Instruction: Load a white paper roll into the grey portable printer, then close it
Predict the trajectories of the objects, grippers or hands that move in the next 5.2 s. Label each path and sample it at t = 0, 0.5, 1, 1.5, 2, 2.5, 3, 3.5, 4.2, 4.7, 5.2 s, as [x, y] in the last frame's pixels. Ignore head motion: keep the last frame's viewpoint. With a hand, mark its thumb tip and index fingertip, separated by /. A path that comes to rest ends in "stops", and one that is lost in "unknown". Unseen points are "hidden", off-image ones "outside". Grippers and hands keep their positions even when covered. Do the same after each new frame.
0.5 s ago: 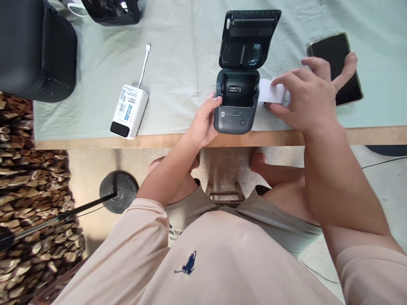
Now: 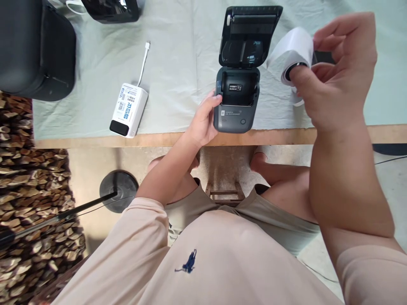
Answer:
white paper roll with wide core: [293, 58] [286, 71] [298, 72] [307, 56] [251, 74] [247, 86] [239, 93] [231, 98] [237, 104] [236, 116] [232, 123]
left hand: [223, 90]/[229, 93] [222, 90]/[230, 94] [222, 89]/[231, 93] [225, 90]/[229, 93] [225, 92]/[229, 94] [231, 96]/[231, 92] [230, 95]/[230, 95] [227, 92]/[225, 96] [233, 112]/[227, 98] [236, 113]/[227, 93] [226, 93]/[232, 91]
right hand: [292, 83]/[310, 46] [293, 72]/[306, 64] [302, 82]/[305, 51] [308, 56]/[305, 50] [244, 95]/[240, 65] [255, 88]/[248, 82] [250, 89]/[240, 89] [233, 104]/[233, 108] [254, 80]/[246, 83] [238, 97]/[248, 60] [225, 105]/[239, 68]

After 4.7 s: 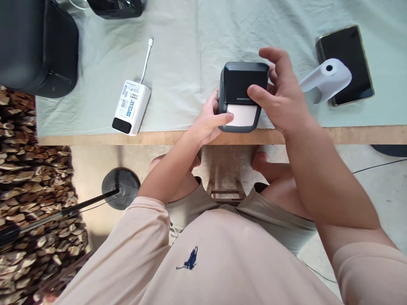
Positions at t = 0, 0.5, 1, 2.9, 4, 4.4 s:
white paper roll with narrow core: [331, 77] [331, 77] [331, 77] [331, 77] [331, 77] [326, 70]
white paper roll with wide core: [242, 114] [237, 121] [235, 119] [287, 79] [276, 87] [276, 87]
left hand: [241, 112]/[232, 91] [231, 91]/[237, 89] [218, 91]/[225, 89] [228, 91]/[232, 92] stops
right hand: [243, 95]/[254, 56] [230, 103]/[245, 65] [241, 111]/[243, 58] [264, 89]/[283, 79] [299, 87]/[345, 48] [302, 87]/[340, 48]

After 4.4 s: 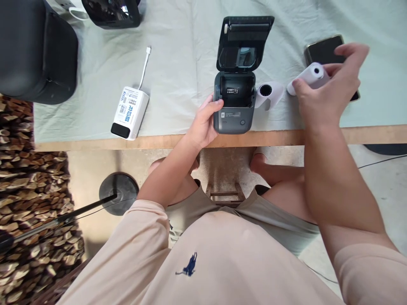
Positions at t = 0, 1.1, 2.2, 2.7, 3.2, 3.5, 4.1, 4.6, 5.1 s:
grey portable printer: [235, 97] [238, 100] [239, 99] [235, 101] [234, 106] [233, 106] [234, 103] [232, 102] [237, 101]
white paper roll with narrow core: [312, 77] [244, 93] [240, 107] [236, 116] [231, 129] [230, 129] [232, 122] [228, 119] [237, 103]
left hand: [225, 96]/[227, 96] [231, 100]/[231, 96] [236, 116]/[229, 97] [236, 118]/[226, 94] [227, 100]/[229, 101] [226, 104]/[228, 101] [210, 93]/[222, 101] [206, 93]/[224, 93] [219, 98]/[231, 93]
right hand: [294, 91]/[325, 56] [246, 101]/[230, 79] [272, 80]/[289, 37] [246, 97]/[242, 83] [236, 114]/[236, 76] [233, 112]/[234, 76] [238, 106]/[235, 71] [235, 112]/[238, 70] [261, 65]/[246, 65]

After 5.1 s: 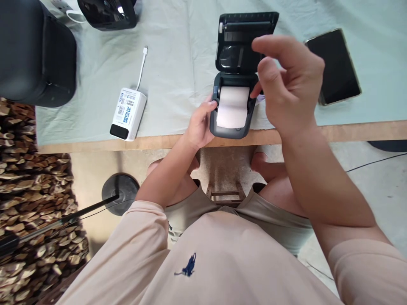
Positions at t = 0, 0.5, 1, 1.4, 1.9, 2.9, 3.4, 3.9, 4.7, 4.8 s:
white paper roll with narrow core: [233, 102] [241, 109] [310, 72] [342, 89] [301, 101] [292, 105] [285, 107] stops
white paper roll with wide core: [261, 97] [261, 97] [261, 97] [261, 97] [261, 97] [269, 79] [298, 54] hidden hidden hidden
left hand: [216, 97]/[229, 92] [225, 102]/[230, 96] [218, 94]/[225, 92] [216, 93]/[226, 93] [219, 93]/[227, 94] stops
right hand: [256, 62]/[241, 63] [246, 107]/[236, 95] [307, 65]/[299, 56] [309, 94]/[324, 77] [288, 111]/[305, 81] [266, 103]/[268, 96] [295, 74]/[296, 52] outside/[360, 2] [348, 19]/[346, 56] [323, 55]/[337, 60]

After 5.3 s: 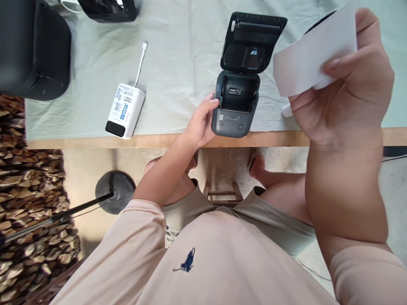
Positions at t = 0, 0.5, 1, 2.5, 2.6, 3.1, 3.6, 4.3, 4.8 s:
white paper roll with wide core: [317, 53] [312, 46] [308, 50] [253, 86] [244, 92] [240, 95] [244, 99] [232, 100] [241, 113]
left hand: [221, 92]/[228, 97] [221, 91]/[228, 97] [222, 92]/[227, 98] [222, 95]/[229, 95] [223, 96]/[229, 94] [224, 96]/[230, 94] [229, 99]/[231, 96] [230, 98]/[226, 99] [238, 124]/[232, 99]
right hand: [320, 79]/[345, 40] [288, 79]/[331, 34] [317, 64]/[324, 23] [241, 103]/[239, 77] [248, 104]/[234, 82] [243, 96]/[230, 86] [240, 102]/[240, 96] [228, 108]/[230, 113] [267, 79]/[284, 17]

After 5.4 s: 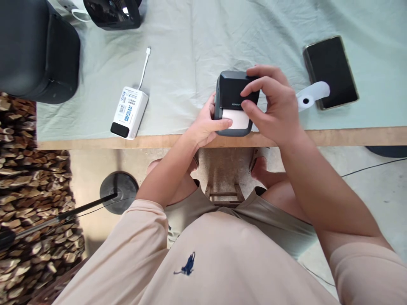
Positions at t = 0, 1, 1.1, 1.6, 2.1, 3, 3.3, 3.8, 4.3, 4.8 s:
white paper roll with wide core: [236, 119] [231, 124] [233, 124] [230, 124] [235, 103] [244, 104] [343, 32] [316, 47] [274, 88] [284, 85]
left hand: [239, 120]/[229, 97] [213, 97]/[224, 97] [211, 97]/[224, 94] [211, 94]/[229, 88] [222, 99]/[230, 95] [227, 103]/[230, 98] [221, 97]/[226, 99] [221, 97]/[229, 97] [222, 97]/[227, 100] [222, 97]/[224, 102]
right hand: [245, 100]/[241, 95] [237, 100]/[241, 71] [241, 98]/[242, 69] [240, 119]/[244, 70] [264, 58]/[257, 62] [244, 109]/[242, 91] [317, 47]/[323, 23] [293, 77]/[317, 47] [268, 96]/[266, 85] [298, 94]/[315, 73]

